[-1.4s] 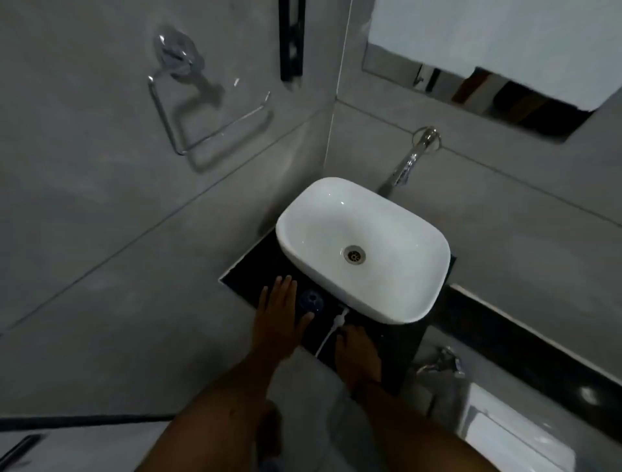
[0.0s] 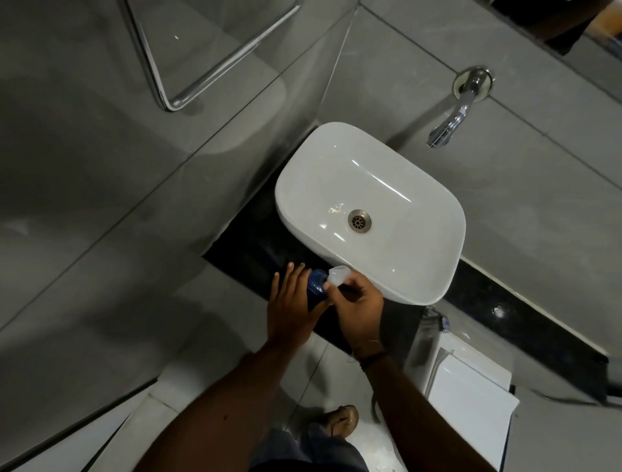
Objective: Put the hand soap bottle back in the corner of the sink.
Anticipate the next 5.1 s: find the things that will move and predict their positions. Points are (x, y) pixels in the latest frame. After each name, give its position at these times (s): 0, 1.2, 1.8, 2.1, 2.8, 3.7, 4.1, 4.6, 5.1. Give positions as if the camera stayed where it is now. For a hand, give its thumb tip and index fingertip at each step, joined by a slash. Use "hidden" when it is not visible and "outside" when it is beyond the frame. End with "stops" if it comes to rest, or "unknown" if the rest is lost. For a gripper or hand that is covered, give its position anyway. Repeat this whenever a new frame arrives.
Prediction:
blue hand soap bottle: (317, 285) (320, 285) (316, 285) (318, 284) (319, 286) (319, 287) (320, 288) (265, 241) (246, 238)
white soap pump with tube: (337, 276) (330, 279) (328, 280) (326, 280) (329, 277) (329, 282) (329, 281) (270, 233) (249, 228)
left hand: (331, 296)/(307, 272) (320, 293)/(306, 272) (326, 293)/(306, 272) (319, 294)/(306, 273) (331, 294)/(307, 272) (333, 301)/(308, 273) (332, 298)/(310, 270) (279, 252)/(253, 225) (261, 245)/(237, 221)
right hand: (329, 286)/(334, 274) (314, 299)/(333, 280) (316, 284)/(326, 282) (313, 297)/(329, 293) (321, 281)/(323, 267) (349, 301)/(350, 290) (337, 289)/(327, 286) (282, 241)/(277, 239) (263, 240)/(259, 238)

